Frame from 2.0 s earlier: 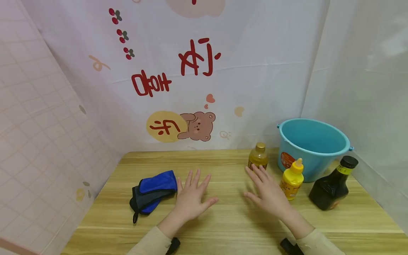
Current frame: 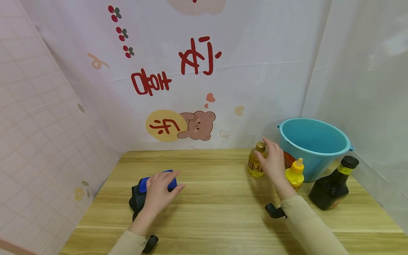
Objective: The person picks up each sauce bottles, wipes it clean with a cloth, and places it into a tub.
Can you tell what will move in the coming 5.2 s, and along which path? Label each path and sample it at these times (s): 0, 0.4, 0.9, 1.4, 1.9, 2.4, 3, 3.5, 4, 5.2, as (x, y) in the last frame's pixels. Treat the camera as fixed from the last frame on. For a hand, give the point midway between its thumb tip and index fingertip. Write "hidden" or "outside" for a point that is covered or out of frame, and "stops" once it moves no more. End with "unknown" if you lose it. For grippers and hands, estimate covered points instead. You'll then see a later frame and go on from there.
small oil bottle with gold cap: (257, 160) (257, 160) (257, 160) (248, 165) (238, 174) (229, 180) stops
left hand: (182, 180) (177, 179) (170, 180) (167, 180) (170, 181) (171, 183) (172, 186) (172, 191) (170, 193) (168, 188)
right hand: (261, 145) (261, 146) (260, 147) (250, 151) (239, 160) (229, 166) (226, 168) stops

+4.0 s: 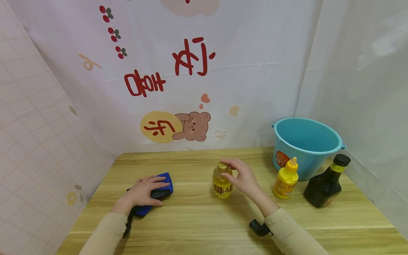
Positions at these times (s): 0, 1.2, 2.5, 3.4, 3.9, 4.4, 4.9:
blue and grey cloth: (150, 193) (151, 193) (191, 175) (201, 180) (200, 184) (198, 188) (198, 192)
left hand: (166, 195) (164, 190) (201, 172) (211, 178) (209, 183) (207, 187) (207, 191)

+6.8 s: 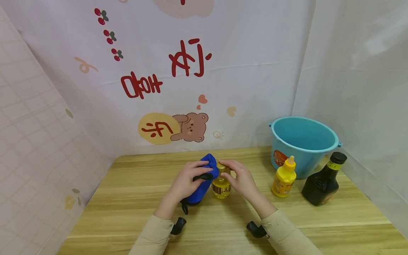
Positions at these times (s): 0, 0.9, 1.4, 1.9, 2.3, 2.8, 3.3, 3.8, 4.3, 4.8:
blue and grey cloth: (200, 179) (198, 185) (196, 192) (194, 195) (195, 196) (195, 197) (192, 196) (189, 189) (189, 186) (194, 183)
left hand: (209, 176) (207, 183) (206, 190) (206, 194) (207, 196) (207, 197) (203, 195) (200, 187) (199, 183) (203, 180)

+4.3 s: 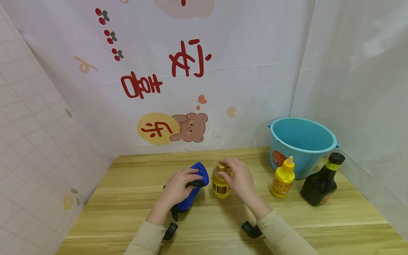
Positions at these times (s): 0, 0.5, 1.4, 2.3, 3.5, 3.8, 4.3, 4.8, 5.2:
blue and grey cloth: (189, 186) (193, 183) (201, 179) (200, 183) (197, 192) (196, 197) (194, 197) (196, 178) (202, 180)
left hand: (199, 183) (202, 180) (211, 176) (209, 183) (208, 192) (208, 197) (207, 196) (206, 175) (211, 177)

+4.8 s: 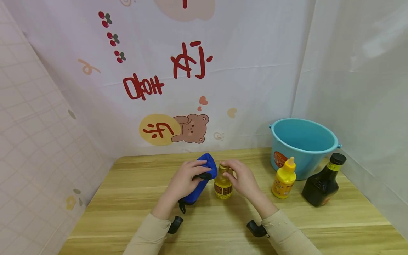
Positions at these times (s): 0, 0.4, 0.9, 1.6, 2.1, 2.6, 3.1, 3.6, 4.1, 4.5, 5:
blue and grey cloth: (198, 178) (203, 180) (203, 184) (202, 188) (200, 191) (200, 191) (198, 194) (198, 198) (196, 198) (192, 193) (191, 189)
left hand: (207, 176) (213, 177) (213, 181) (211, 185) (211, 189) (211, 190) (210, 194) (210, 197) (209, 197) (204, 191) (203, 186)

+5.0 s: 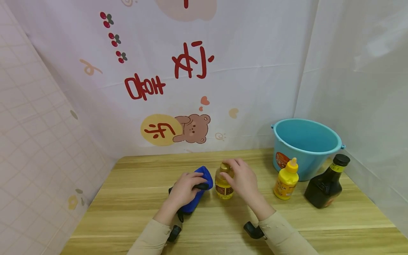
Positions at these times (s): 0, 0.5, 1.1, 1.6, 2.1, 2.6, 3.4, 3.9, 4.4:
blue and grey cloth: (193, 190) (196, 183) (203, 180) (202, 183) (199, 190) (198, 193) (193, 185) (201, 173) (201, 178)
left hand: (204, 186) (205, 180) (213, 177) (212, 181) (209, 188) (208, 192) (204, 184) (211, 171) (212, 176)

